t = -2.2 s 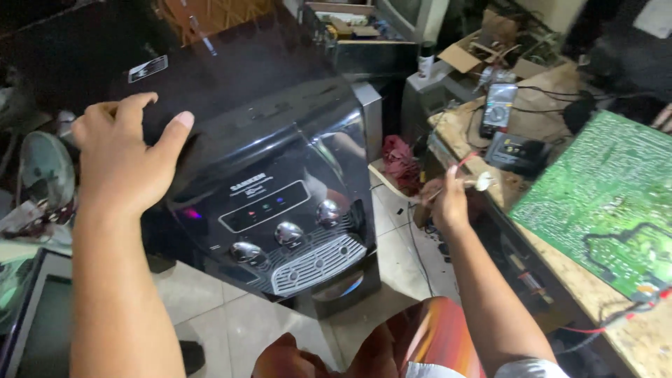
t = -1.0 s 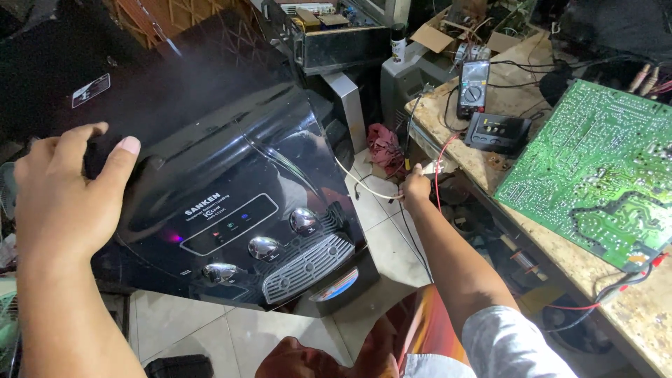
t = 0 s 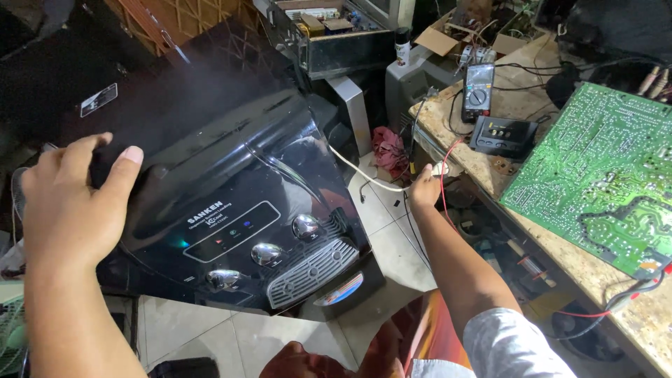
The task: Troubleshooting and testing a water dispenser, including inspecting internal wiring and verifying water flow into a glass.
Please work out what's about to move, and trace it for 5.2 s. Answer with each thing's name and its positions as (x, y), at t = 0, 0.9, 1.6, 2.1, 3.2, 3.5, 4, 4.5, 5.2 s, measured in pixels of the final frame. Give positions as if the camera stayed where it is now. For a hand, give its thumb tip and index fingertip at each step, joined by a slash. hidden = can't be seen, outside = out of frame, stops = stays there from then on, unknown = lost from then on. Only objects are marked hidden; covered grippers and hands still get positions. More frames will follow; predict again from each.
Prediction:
white power plug with cord: (440, 169) (445, 167) (424, 178) stops
left hand: (128, 159)/(98, 147) (130, 155)/(110, 144) (97, 173)/(94, 150) (97, 119)/(86, 112) (79, 80)/(85, 99) (78, 89)/(89, 105) (99, 88)/(101, 97) (75, 86)/(87, 110) (87, 78)/(87, 99)
right hand: (429, 166)/(418, 184) (434, 165)/(429, 186) (305, 326)/(303, 320) (235, 143)/(233, 124) (222, 138)/(214, 116) (222, 139)/(215, 116) (221, 143)/(214, 120) (220, 142)/(214, 119) (222, 136)/(217, 114)

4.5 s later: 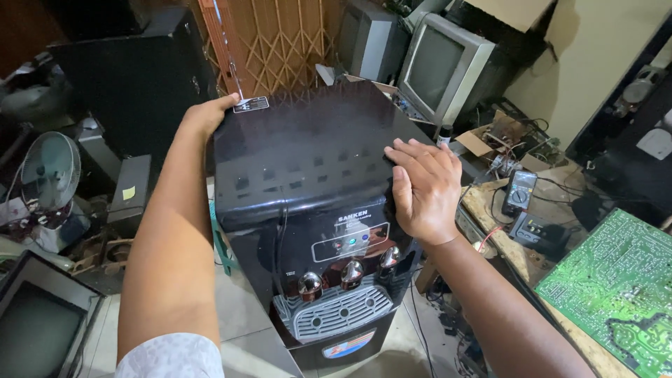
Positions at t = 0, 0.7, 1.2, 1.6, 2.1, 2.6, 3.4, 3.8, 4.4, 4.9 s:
left hand: (235, 98)/(226, 116) (245, 96)/(227, 109) (231, 107)/(233, 112) (231, 103)/(218, 114) (227, 106)/(225, 109) (217, 99)/(222, 113) (221, 102)/(211, 114) (218, 104)/(214, 113) (241, 116)/(239, 122) (260, 127)/(258, 138)
right hand: (397, 170)/(383, 154) (399, 168)/(385, 151) (401, 168)/(389, 151) (404, 168)/(390, 150) (400, 166)/(387, 148) (400, 165)/(387, 148) (380, 207)/(352, 190) (379, 229)/(341, 210) (372, 257)/(352, 231) (368, 280)/(361, 277)

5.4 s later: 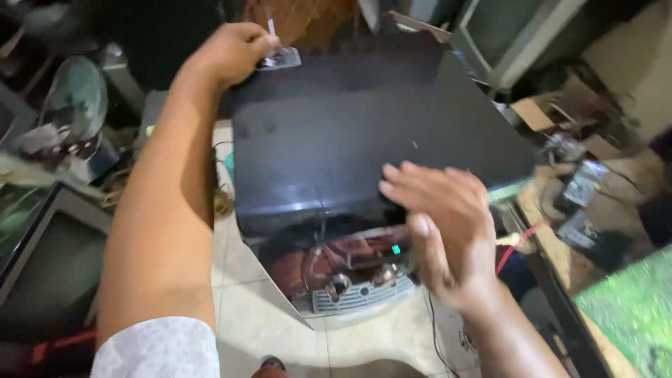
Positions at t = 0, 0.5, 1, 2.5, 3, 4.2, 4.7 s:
left hand: (271, 42)/(269, 49) (261, 35)/(248, 46) (260, 38)/(253, 43) (264, 27)/(252, 31) (266, 25)/(252, 34) (273, 27)/(262, 42) (272, 24)/(264, 34)
right hand: (408, 216)/(387, 188) (399, 246)/(377, 207) (426, 252)/(382, 207) (398, 270)/(377, 202) (406, 293)/(379, 203) (401, 280)/(377, 203) (403, 284)/(377, 203)

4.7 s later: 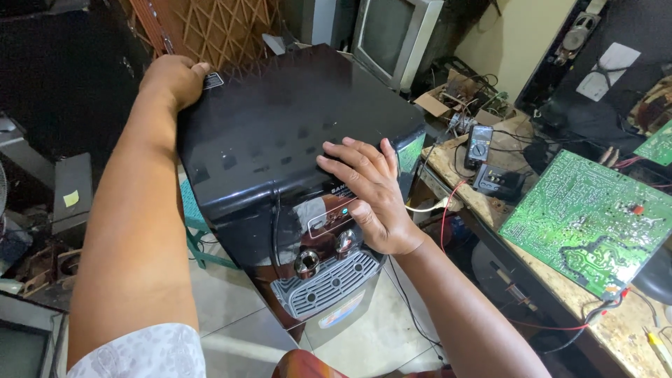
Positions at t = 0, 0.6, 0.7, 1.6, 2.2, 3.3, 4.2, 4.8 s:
left hand: (201, 64)/(194, 75) (200, 64)/(192, 72) (201, 64)/(194, 71) (203, 63)/(195, 73) (204, 61)/(194, 71) (308, 131)/(279, 100) (293, 120)/(256, 96) (293, 118)/(250, 88)
right hand: (350, 202)/(320, 162) (353, 201)/(322, 161) (353, 201)/(322, 161) (350, 202)/(323, 160) (350, 201)/(326, 159) (359, 194)/(343, 159) outside outside

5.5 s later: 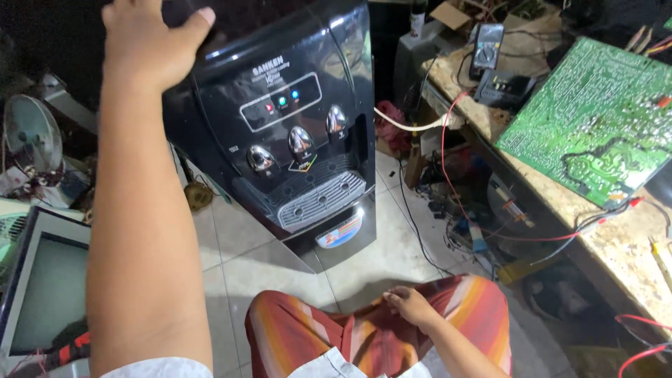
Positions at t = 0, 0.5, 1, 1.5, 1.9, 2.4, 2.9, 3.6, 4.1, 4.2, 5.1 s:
black dispenser cabinet door: (336, 235) (336, 235) (341, 223) (323, 258) (311, 278) (283, 271) (284, 267) (283, 272) (286, 273) (287, 276) (294, 271)
left hand: (202, 16)/outside (181, 54)/(141, 34) (168, 137)/(140, 127) (206, 123)/(177, 115) (297, 247)/(280, 242) (301, 330)/(283, 315) (307, 347)/(293, 327) (311, 352)/(293, 332) (321, 355)/(307, 336) (322, 355)/(307, 336) (330, 356)/(313, 335)
right hand: (388, 295)/(386, 300) (376, 187)/(383, 189) (381, 169)/(383, 172) (370, 269)/(382, 263) (356, 337)/(356, 322) (361, 342)/(363, 332) (358, 345)/(355, 336) (362, 340)/(358, 333) (359, 340)/(355, 333) (359, 339)/(355, 333) (365, 340)/(363, 336)

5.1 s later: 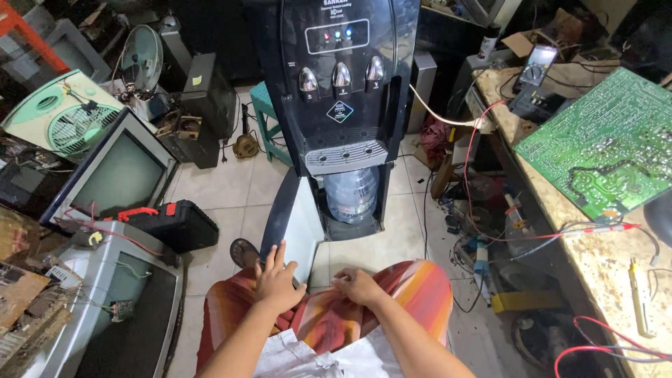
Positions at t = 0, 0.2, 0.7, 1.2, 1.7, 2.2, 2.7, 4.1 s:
black dispenser cabinet door: (296, 226) (296, 226) (298, 224) (298, 222) (298, 218) (296, 220) (292, 221) (317, 224)
left hand: (303, 286)/(293, 267) (303, 285)/(294, 267) (304, 283)/(300, 258) (309, 284)/(307, 259) (303, 283)/(303, 254) (297, 286)/(292, 256) (294, 288)/(290, 258) (341, 274)/(344, 249)
right hand: (336, 282)/(336, 282) (337, 283)/(337, 283) (346, 283)/(344, 280) (357, 287)/(355, 282) (352, 284)/(351, 281) (343, 279)/(341, 278) (334, 279)/(332, 278) (353, 285)/(361, 278)

